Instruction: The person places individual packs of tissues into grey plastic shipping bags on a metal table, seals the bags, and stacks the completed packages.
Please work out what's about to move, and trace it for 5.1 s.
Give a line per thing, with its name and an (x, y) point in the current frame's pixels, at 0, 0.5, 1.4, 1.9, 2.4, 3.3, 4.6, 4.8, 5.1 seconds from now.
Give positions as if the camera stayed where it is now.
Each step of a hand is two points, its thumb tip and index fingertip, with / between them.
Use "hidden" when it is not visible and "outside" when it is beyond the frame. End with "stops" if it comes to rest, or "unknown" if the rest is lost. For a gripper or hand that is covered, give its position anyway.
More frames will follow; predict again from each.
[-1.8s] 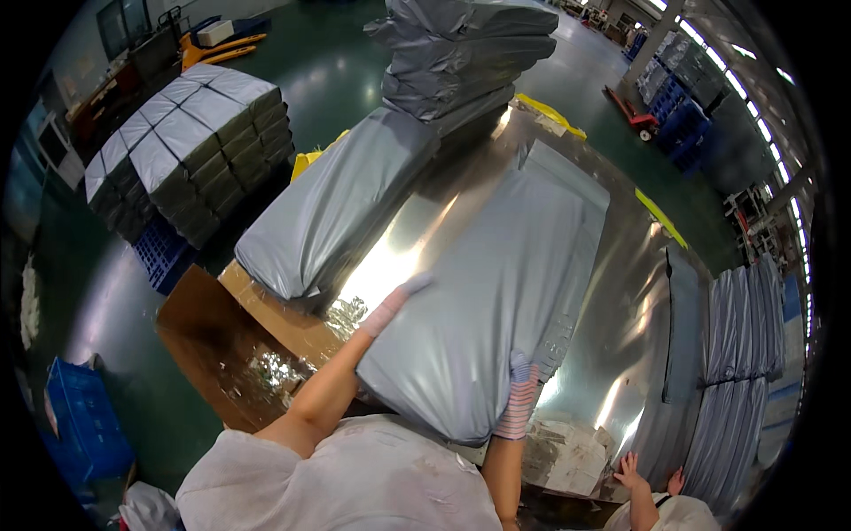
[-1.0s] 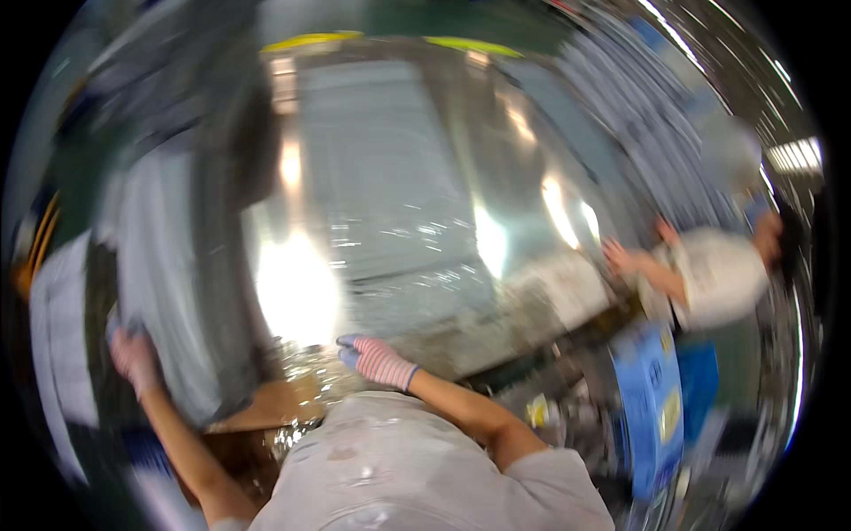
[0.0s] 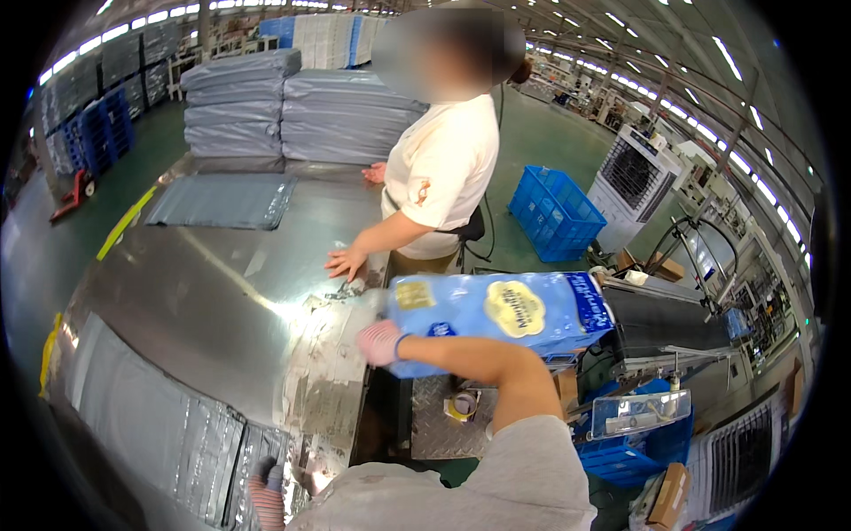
blue Manhua tissue pack: (495, 316) (420, 356) (330, 426) (372, 525) outside outside outside (215, 500) (221, 500)
grey plastic shipping bag: (153, 412) (153, 412) (153, 412) (153, 412) (153, 412) (153, 412) (153, 412) (125, 404) (113, 402)
left hand: (277, 470)/(271, 462) (235, 451)/(250, 439) (231, 452)/(237, 446) (315, 504)/(313, 492) outside/(323, 527) outside outside/(239, 530) (211, 522)/(207, 517) (160, 498)/(155, 494)
right hand: (372, 354)/(375, 351) (243, 349)/(248, 345) (303, 377)/(317, 379) (298, 427)/(315, 420) (304, 476)/(323, 463) (305, 511)/(336, 499) (219, 426)/(224, 422) (194, 399)/(195, 397) (164, 401)/(164, 401)

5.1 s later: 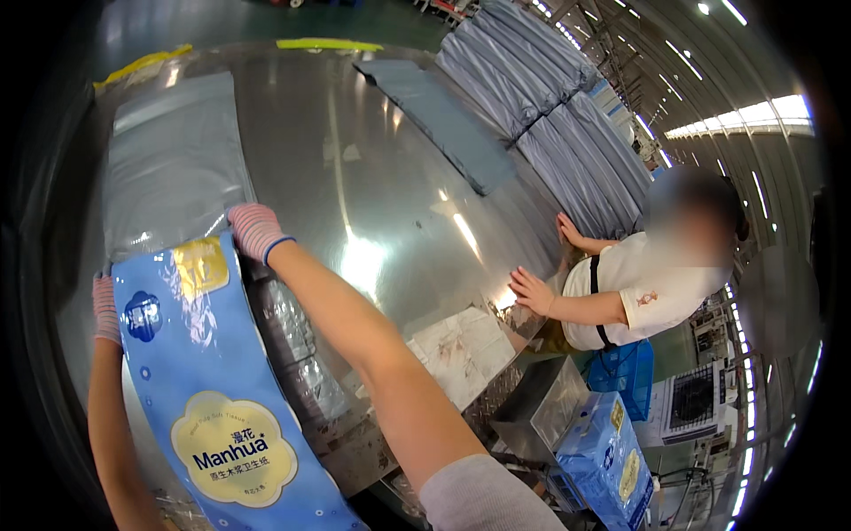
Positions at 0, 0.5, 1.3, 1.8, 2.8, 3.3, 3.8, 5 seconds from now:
blue Manhua tissue pack: (219, 418) (216, 395) (226, 394) (222, 399) (329, 465) (329, 466) (328, 467) hidden
grey plastic shipping bag: (175, 166) (179, 154) (182, 166) (183, 172) (183, 293) (196, 263) (210, 289) (174, 299)
left hand: (119, 283)/(118, 274) (121, 277)/(122, 276) (122, 269)/(111, 246) (132, 297)/(130, 294) (234, 420)/(235, 404) (301, 327)/(302, 315) (288, 351)/(289, 338) (249, 426)/(264, 405)
right hand: (241, 229)/(239, 229) (232, 215)/(230, 210) (242, 238)/(243, 230) (245, 259)/(244, 256) (350, 435)/(343, 423) (621, 62)/(615, 60) (353, 448)/(331, 427) (334, 439)/(337, 432)

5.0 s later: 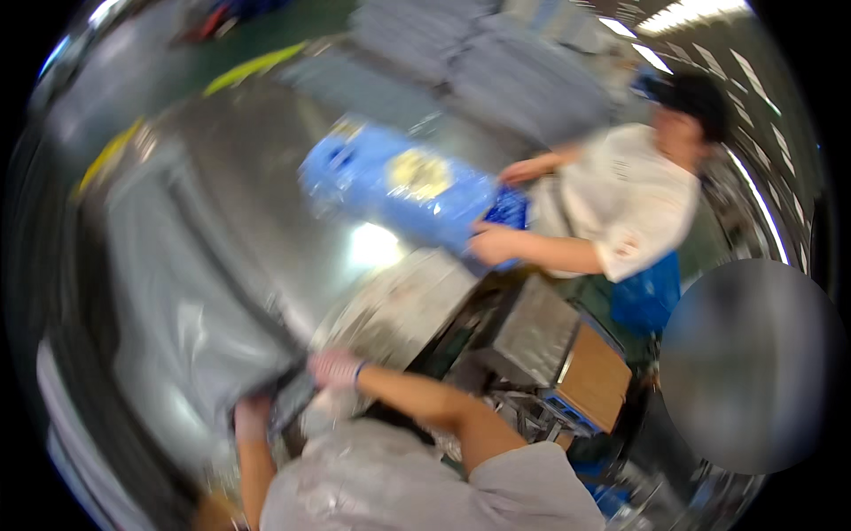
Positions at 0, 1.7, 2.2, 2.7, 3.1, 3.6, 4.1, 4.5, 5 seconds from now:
grey plastic shipping bag: (186, 305) (222, 305) (216, 309) (209, 294) (206, 283) (186, 284) (91, 384) hidden hidden
left hand: (252, 380)/(261, 363) (253, 391)/(215, 368) (268, 410)/(235, 381) (228, 427)/(234, 428) (210, 379)/(227, 389) (169, 373)/(176, 344) (113, 513)/(94, 472) unknown
right hand: (323, 382)/(325, 377) (356, 356)/(356, 359) (331, 340)/(333, 355) (326, 326)/(323, 332) (308, 298)/(309, 307) (253, 304)/(252, 303) (167, 442)/(156, 393) outside/(129, 523) outside/(139, 523)

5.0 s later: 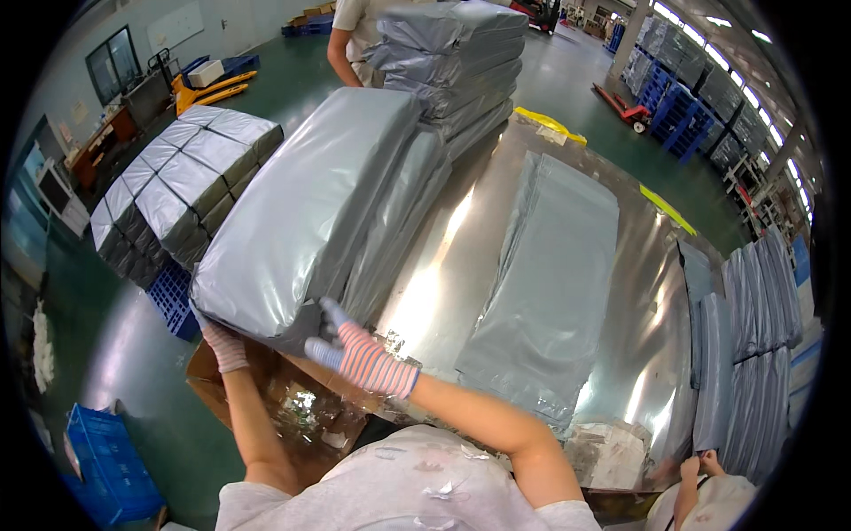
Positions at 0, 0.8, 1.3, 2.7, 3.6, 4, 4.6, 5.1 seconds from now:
filled grey plastic package: (392, 219) (391, 220) (400, 215) (398, 185) stops
filled grey plastic package: (406, 250) (404, 237) (409, 237) (411, 209) stops
grey plastic shipping bag: (308, 215) (316, 218) (322, 217) (381, 144) stops
blue Manhua tissue pack: hidden hidden hidden outside outside outside outside (670, 412)
grey plastic shipping bag: (548, 279) (548, 279) (548, 279) (548, 279) (548, 279) (548, 279) (546, 284) (568, 268)
left hand: (195, 302)/(208, 282) (202, 316)/(217, 291) (251, 314)/(257, 299) (307, 208)/(330, 210) (548, 323)/(551, 296) (564, 277)/(563, 251) (549, 243)/(546, 241) (570, 306)/(569, 283)
right hand: (309, 345)/(326, 301) (340, 221)/(345, 238) (351, 214)/(354, 234) (496, 396)/(490, 404) (532, 469)/(527, 470) outside outside (621, 448)/(624, 455)

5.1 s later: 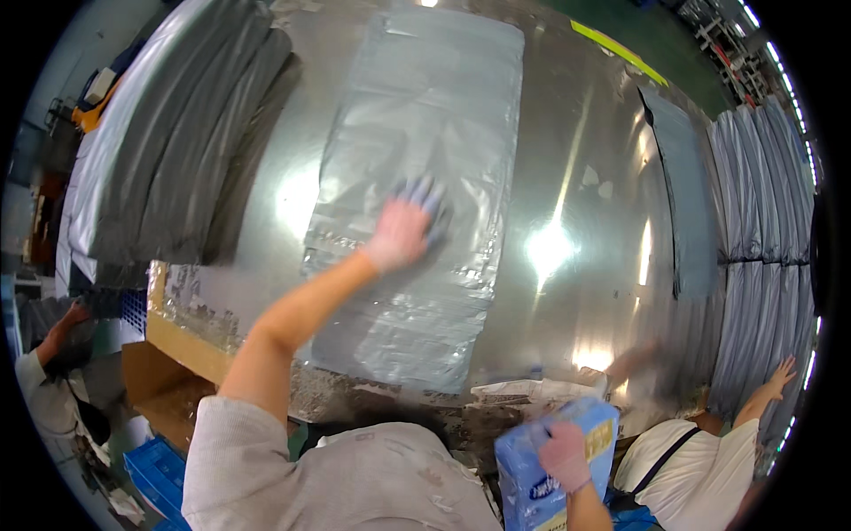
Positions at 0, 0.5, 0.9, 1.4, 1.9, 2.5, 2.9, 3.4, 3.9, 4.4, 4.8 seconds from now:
blue Manhua tissue pack: (558, 471) (446, 411) (374, 438) (298, 437) (247, 452) (336, 386) (338, 380) (354, 382) (325, 482) hidden hidden
grey plastic shipping bag: (419, 166) (409, 102) (409, 102) (409, 102) (409, 102) (413, 118) (418, 123) (422, 127) (367, 334) (372, 309) (350, 357)
left hand: (437, 223)/(430, 186) (344, 402)/(332, 382) (425, 401)/(387, 353) (375, 352)/(354, 307) (322, 365)/(315, 327) (314, 255)/(316, 229) (328, 189)/(326, 175) (321, 246)/(317, 239) (283, 434)/(280, 428) (316, 426)/(320, 414) (273, 423)/(273, 426)
right hand: (536, 435)/(543, 441) (546, 250)/(556, 240) (519, 363)/(553, 356) (444, 396)/(488, 395) (420, 431)/(429, 412) (475, 230)/(478, 229) (477, 243)/(480, 238) (463, 276)/(463, 265) (393, 473)/(396, 468) (362, 430)/(361, 421) (416, 452)/(423, 441)

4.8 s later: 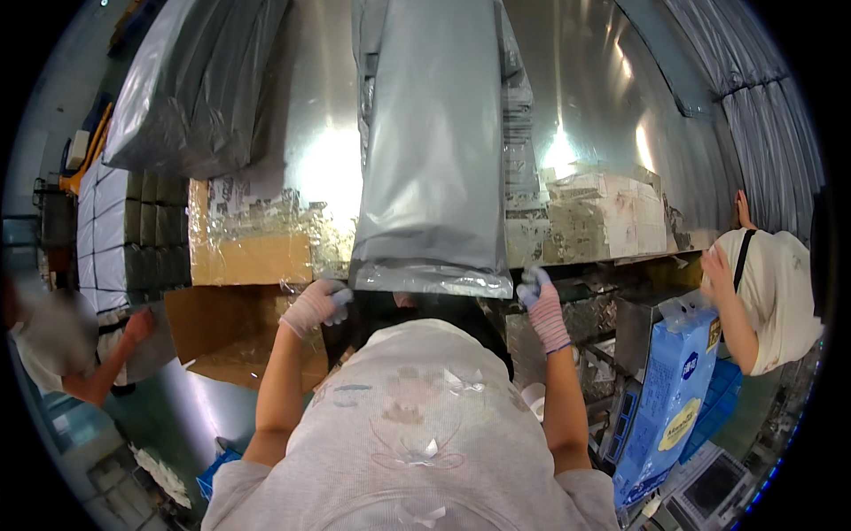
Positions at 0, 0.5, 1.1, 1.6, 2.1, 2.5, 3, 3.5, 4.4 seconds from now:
grey plastic shipping bag: (432, 153) (426, 155) (431, 166) (429, 145) (427, 147) (438, 141) (443, 121) (440, 117) (445, 91)
left hand: (357, 293)/(357, 302) (477, 279)/(475, 271) (287, 339)/(285, 336) (208, 345)/(197, 332) (302, 244)/(280, 213) (432, 227)/(448, 175) (432, 221)/(449, 183) (363, 257)/(366, 263) (379, 150)/(392, 155)
right hand: (517, 287)/(519, 275) (490, 292)/(484, 281) (499, 294)/(497, 277) (508, 272)/(510, 259) (496, 282)/(499, 286) (493, 263)/(488, 267) (514, 236)/(508, 250) (517, 209)/(522, 222) (516, 181)/(505, 174)

